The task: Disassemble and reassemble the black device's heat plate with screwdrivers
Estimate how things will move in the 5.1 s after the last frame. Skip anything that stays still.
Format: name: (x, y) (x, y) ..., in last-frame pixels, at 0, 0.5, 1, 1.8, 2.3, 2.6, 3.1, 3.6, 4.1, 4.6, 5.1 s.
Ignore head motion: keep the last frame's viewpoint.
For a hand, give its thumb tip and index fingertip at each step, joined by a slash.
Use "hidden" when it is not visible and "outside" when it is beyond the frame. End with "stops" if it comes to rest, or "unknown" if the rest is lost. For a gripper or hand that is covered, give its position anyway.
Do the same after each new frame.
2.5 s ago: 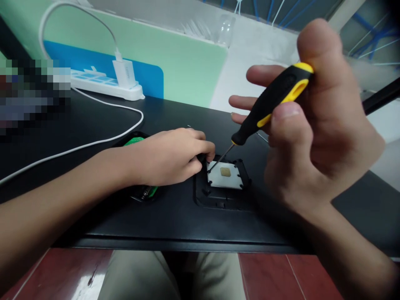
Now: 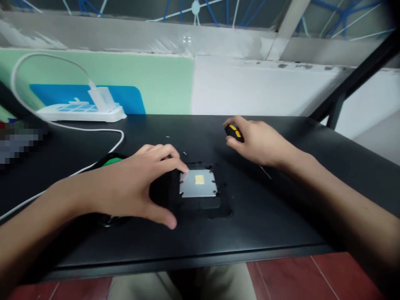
black and yellow screwdriver: (239, 136) (243, 140) (244, 143) (244, 148) stops
green circuit board: (112, 185) (112, 185) (112, 185) (112, 185) (113, 188) (147, 193) (181, 187) stops
black device case shell: (112, 188) (112, 188) (112, 188) (112, 188) (114, 192) (147, 197) (182, 190) (179, 190) (177, 189) stops
left hand: (175, 223)/(188, 175) (169, 221)/(187, 175) (202, 226)/(211, 182) (95, 206)/(125, 151) (98, 204)/(130, 152) (138, 223)/(157, 158) (187, 223)/(191, 154) (162, 227)/(181, 156) (168, 226)/(175, 157) stops
right hand: (228, 137)/(225, 123) (232, 143)/(229, 134) (228, 130)/(231, 120) (222, 135)/(222, 126) (225, 132)/(224, 126) (244, 122)/(245, 116) (265, 124)/(272, 121) (212, 144)/(208, 137) (202, 218)/(204, 180) (206, 225)/(205, 182) (207, 226)/(206, 179)

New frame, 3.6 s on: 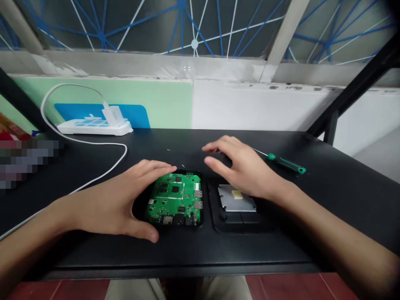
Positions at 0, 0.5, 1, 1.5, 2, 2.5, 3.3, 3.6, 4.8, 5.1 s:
green circuit board: (176, 199) (176, 197) (176, 198) (176, 197) (174, 194) (174, 191) (179, 175) (178, 174) stops
left hand: (158, 236)/(178, 169) (164, 236)/(174, 170) (165, 236)/(174, 170) (164, 237)/(172, 170) (162, 238)/(170, 169) (162, 241)/(169, 164) (166, 212)/(162, 139) (166, 207)/(164, 137) (168, 203)/(155, 135) (168, 203)/(155, 134)
right hand: (207, 159)/(204, 152) (194, 228)/(199, 192) (199, 236)/(200, 195) (199, 237)/(200, 191) (198, 213)/(188, 180) (199, 204)/(188, 164) (202, 189)/(199, 148) (203, 190)/(199, 148) (191, 207)/(189, 134) (191, 206)/(189, 134)

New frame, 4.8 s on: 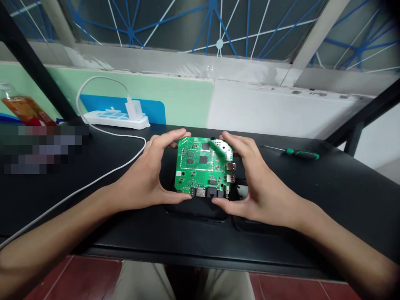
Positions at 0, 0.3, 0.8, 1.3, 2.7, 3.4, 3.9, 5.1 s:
green circuit board: (204, 167) (204, 168) (205, 165) (219, 162) (212, 147) (208, 159) (208, 160) (209, 165)
left hand: (190, 197)/(190, 131) (190, 197)/(190, 130) (194, 200)/(196, 128) (211, 188)/(236, 129) (208, 180)/(194, 105) (200, 189)/(208, 118) (200, 184)/(215, 126) (205, 187)/(225, 140)
right hand: (213, 203)/(220, 133) (213, 203)/(220, 133) (212, 203)/(221, 130) (213, 194)/(231, 123) (215, 189)/(242, 116) (215, 193)/(233, 123) (218, 198)/(234, 124) (209, 196)/(224, 131)

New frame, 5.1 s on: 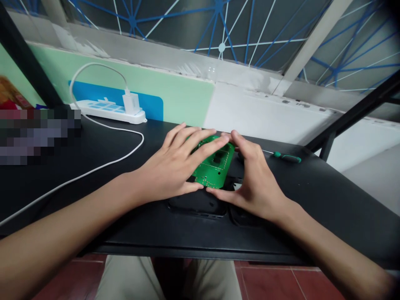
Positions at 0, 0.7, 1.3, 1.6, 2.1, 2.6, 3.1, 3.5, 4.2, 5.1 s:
green circuit board: (211, 163) (203, 150) (200, 156) (199, 157) (199, 157) (198, 166) (197, 176) (197, 180) (197, 184) (196, 187)
black device case shell: (199, 198) (199, 198) (199, 198) (199, 198) (199, 198) (197, 195) (196, 193) stops
left hand: (204, 184)/(229, 140) (216, 184)/(206, 98) (218, 185)/(217, 121) (214, 184)/(214, 123) (192, 198)/(194, 126) (176, 225)/(191, 146) (177, 226)/(189, 145) (177, 224)/(187, 144) (181, 223)/(189, 151) (182, 227)/(192, 166)
right hand: (208, 192)/(231, 131) (223, 172)/(238, 124) (218, 188)/(228, 131) (218, 189)/(228, 132) (223, 182)/(229, 132) (225, 186)/(224, 138) (225, 195)/(222, 142) (225, 198)/(220, 144) (226, 201)/(217, 148) (219, 199)/(209, 160)

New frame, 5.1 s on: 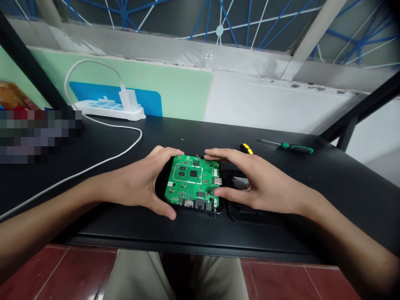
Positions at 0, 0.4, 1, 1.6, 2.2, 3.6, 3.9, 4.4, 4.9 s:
green circuit board: (194, 182) (192, 185) (192, 191) stops
black cover with metal heat plate: (250, 194) (250, 194) (250, 194) (250, 194) (250, 194) (212, 143) (211, 144) (210, 144) (210, 147)
left hand: (176, 221)/(188, 160) (174, 219)/(185, 170) (174, 219)/(183, 172) (169, 224)/(182, 173) (227, 236)/(230, 169) (190, 179)/(193, 109) (192, 178)/(196, 111) (192, 174)/(198, 109) (190, 174)/(201, 115)
right hand: (215, 193)/(205, 153) (212, 194)/(202, 157) (234, 148)/(233, 134) (229, 152)/(228, 143) (229, 149)/(226, 142) (221, 180)/(239, 105) (215, 185)/(242, 104) (217, 179)/(245, 104) (216, 183)/(243, 105)

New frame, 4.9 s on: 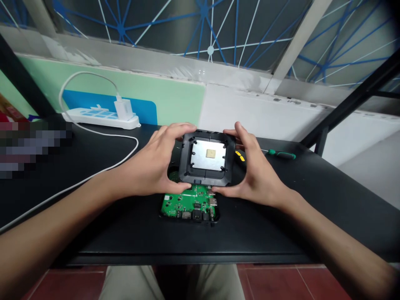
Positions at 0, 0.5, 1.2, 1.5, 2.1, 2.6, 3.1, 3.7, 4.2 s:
black cover with metal heat plate: (208, 157) (208, 158) (207, 162) (207, 162) (205, 173) (202, 171) (207, 159) (208, 158) (198, 182)
left hand: (188, 183)/(199, 129) (187, 180)/(200, 131) (200, 182)/(222, 135) (203, 183)/(225, 129) (208, 206)/(220, 129) (211, 217)/(215, 128) (199, 192)/(207, 130) (193, 187)/(198, 139) (183, 213)/(185, 162)
right hand: (213, 191)/(236, 120) (213, 195)/(238, 120) (201, 194)/(226, 131) (205, 200)/(250, 131) (206, 223)/(229, 129) (205, 217)/(228, 130) (206, 199)/(239, 122) (210, 195)/(243, 121) (211, 223)/(218, 134)

